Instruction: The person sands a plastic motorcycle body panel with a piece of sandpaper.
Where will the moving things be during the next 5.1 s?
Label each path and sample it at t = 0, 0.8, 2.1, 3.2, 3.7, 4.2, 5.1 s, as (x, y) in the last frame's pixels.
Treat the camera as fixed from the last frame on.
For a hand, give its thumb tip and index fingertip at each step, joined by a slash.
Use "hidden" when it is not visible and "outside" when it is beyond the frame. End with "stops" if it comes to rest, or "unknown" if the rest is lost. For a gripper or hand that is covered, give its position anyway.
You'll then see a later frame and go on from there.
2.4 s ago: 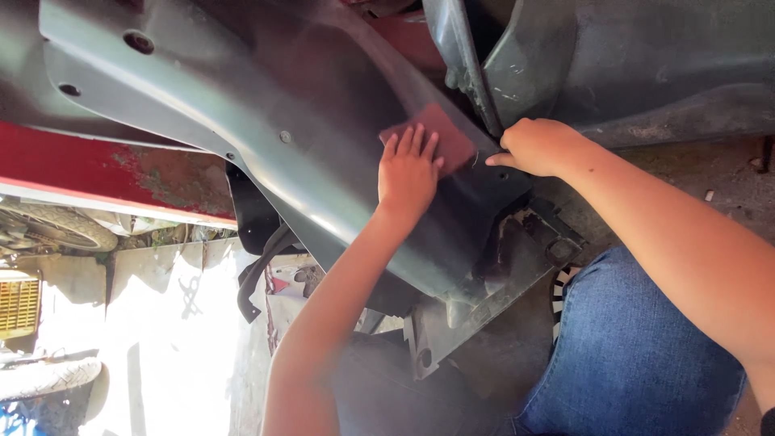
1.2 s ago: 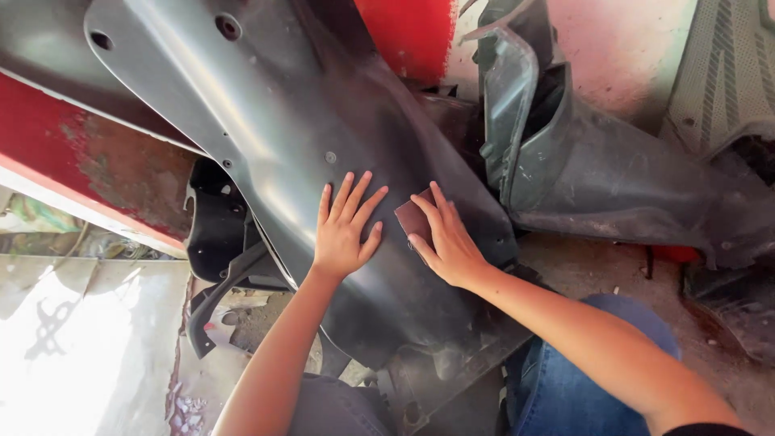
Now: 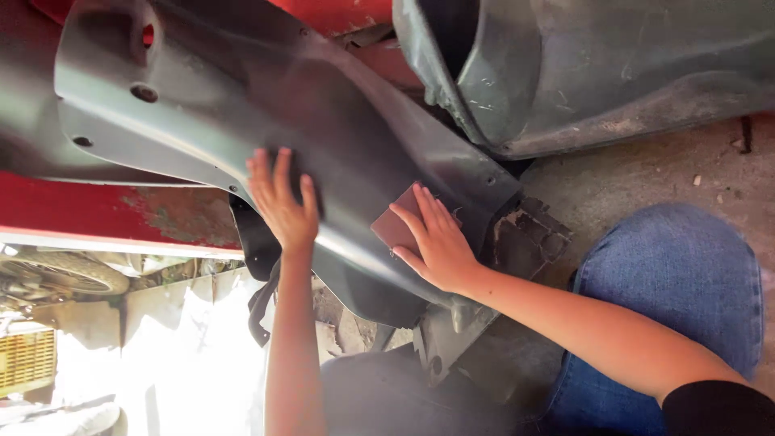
reddish-brown sandpaper piece: (407, 223) (425, 234) (403, 251) (443, 248) (444, 241) (444, 237) (421, 230)
left hand: (313, 179)/(294, 150) (297, 145)/(217, 124) (270, 142)/(212, 132) stops
right hand: (396, 247)/(398, 199) (426, 256)/(439, 198) (411, 263)/(406, 214) (445, 261)/(456, 214) (450, 253)/(462, 214) (453, 255)/(460, 212) (433, 246)/(444, 206)

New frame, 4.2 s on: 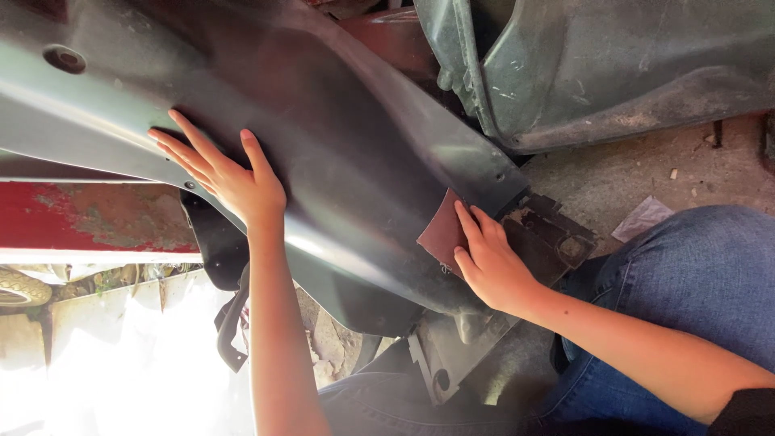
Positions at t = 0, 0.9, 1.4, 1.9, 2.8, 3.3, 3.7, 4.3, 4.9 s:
reddish-brown sandpaper piece: (446, 233) (421, 226) (453, 228) (435, 230) (426, 222) (458, 226) (461, 227) (448, 222) (415, 219)
right hand: (457, 252)/(463, 204) (436, 245)/(446, 198) (453, 243)/(471, 205) (438, 249)/(460, 206) (433, 238)/(453, 199) (455, 237)/(471, 203) (455, 236)/(471, 204) (444, 236)/(458, 198) (421, 234)/(426, 192)

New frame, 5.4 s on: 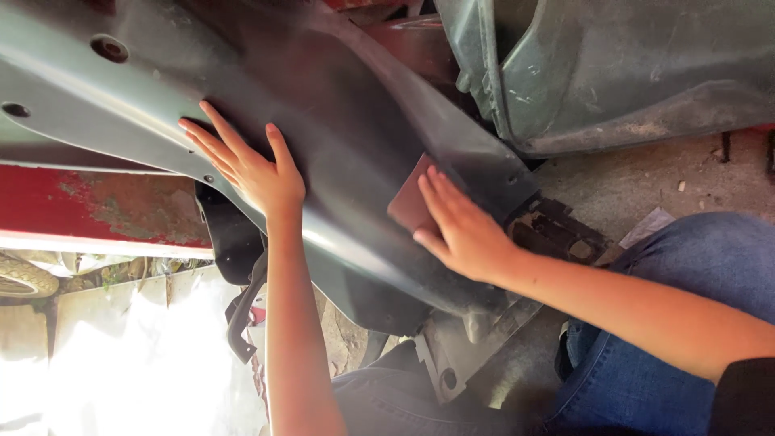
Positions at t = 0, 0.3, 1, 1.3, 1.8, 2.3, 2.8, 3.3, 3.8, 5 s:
reddish-brown sandpaper piece: (415, 199) (410, 192) (396, 187) (394, 181) (397, 175) (391, 192) (404, 183) (409, 231) (407, 160) (410, 90)
left hand: (269, 122)/(202, 105) (272, 122)/(205, 105) (269, 123)/(201, 105) (269, 124)/(202, 105) (270, 124)/(203, 107) (270, 123)/(202, 105) (269, 122)/(199, 105) (269, 124)/(196, 110) (266, 127)/(190, 112) (263, 124)/(186, 109)
right hand: (418, 238)/(426, 179) (419, 228)/(419, 174) (400, 224)/(406, 165) (405, 210)/(404, 158) (412, 202)/(413, 147) (403, 228)/(408, 166) (408, 231)/(413, 158) (439, 275)/(393, 188) (417, 205)/(411, 131) (392, 130)/(403, 88)

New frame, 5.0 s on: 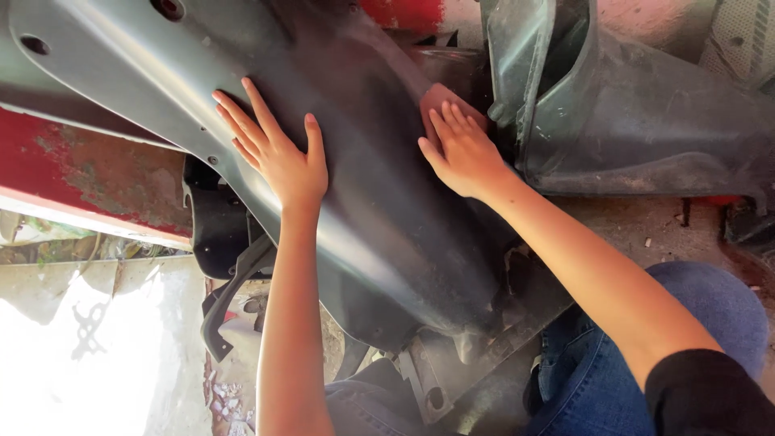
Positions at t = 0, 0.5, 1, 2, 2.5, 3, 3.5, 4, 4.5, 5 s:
reddish-brown sandpaper piece: (448, 113) (425, 83) (425, 86) (489, 171) (496, 173) (483, 176) (489, 199) (489, 194) (487, 241) (549, 246)
left hand: (313, 113)/(244, 82) (310, 114)/(239, 82) (309, 116)/(238, 84) (311, 113)/(245, 81) (315, 114)/(252, 81) (311, 118)/(249, 87) (314, 120)/(250, 88) (310, 116)/(248, 86) (308, 119)/(245, 89) (250, 142)/(196, 140)
right hand: (426, 145)/(440, 111) (419, 115)/(421, 86) (426, 116)/(415, 83) (476, 209)/(462, 175) (492, 214)/(475, 179) (486, 211)/(472, 171) (497, 240)/(478, 203) (495, 230)/(473, 198) (495, 271)/(484, 230) (554, 225)/(563, 217)

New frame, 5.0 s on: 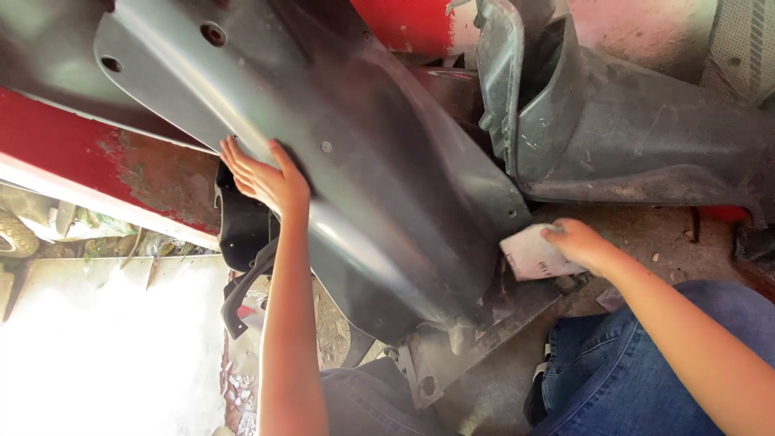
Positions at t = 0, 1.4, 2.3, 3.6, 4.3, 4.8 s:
reddish-brown sandpaper piece: (539, 252) (528, 177) (449, 226) (447, 225) (460, 218) (459, 215)
long dark gray plastic motorcycle panel: (351, 163) (283, 104) (303, 132) (303, 154) stops
left hand: (272, 139)/(227, 135) (167, 169)/(192, 172) (216, 168)/(219, 172) (362, 158)/(331, 131) stops
right hand: (543, 232)/(554, 226) (561, 157)/(547, 144) (459, 212)/(454, 209) (460, 246)/(459, 232) (467, 231)/(466, 221) (468, 217)/(461, 201)

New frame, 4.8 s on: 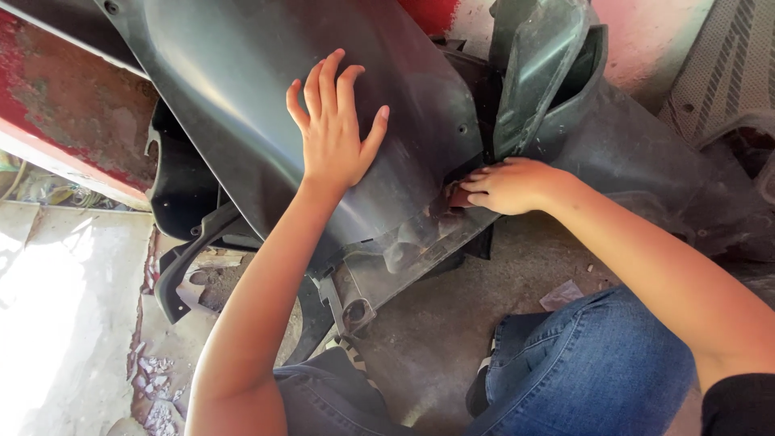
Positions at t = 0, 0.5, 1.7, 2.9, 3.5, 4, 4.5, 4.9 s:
reddish-brown sandpaper piece: (463, 194) (463, 199) (465, 198) (477, 202) (473, 204) (482, 200) (474, 232) (467, 236)
right hand: (476, 197)/(464, 180) (473, 209)/(474, 207) (462, 212)/(460, 200) (508, 200)/(474, 207) (479, 208)/(465, 203) (485, 211)/(477, 196) (455, 256)/(460, 248) (448, 253)/(456, 231)

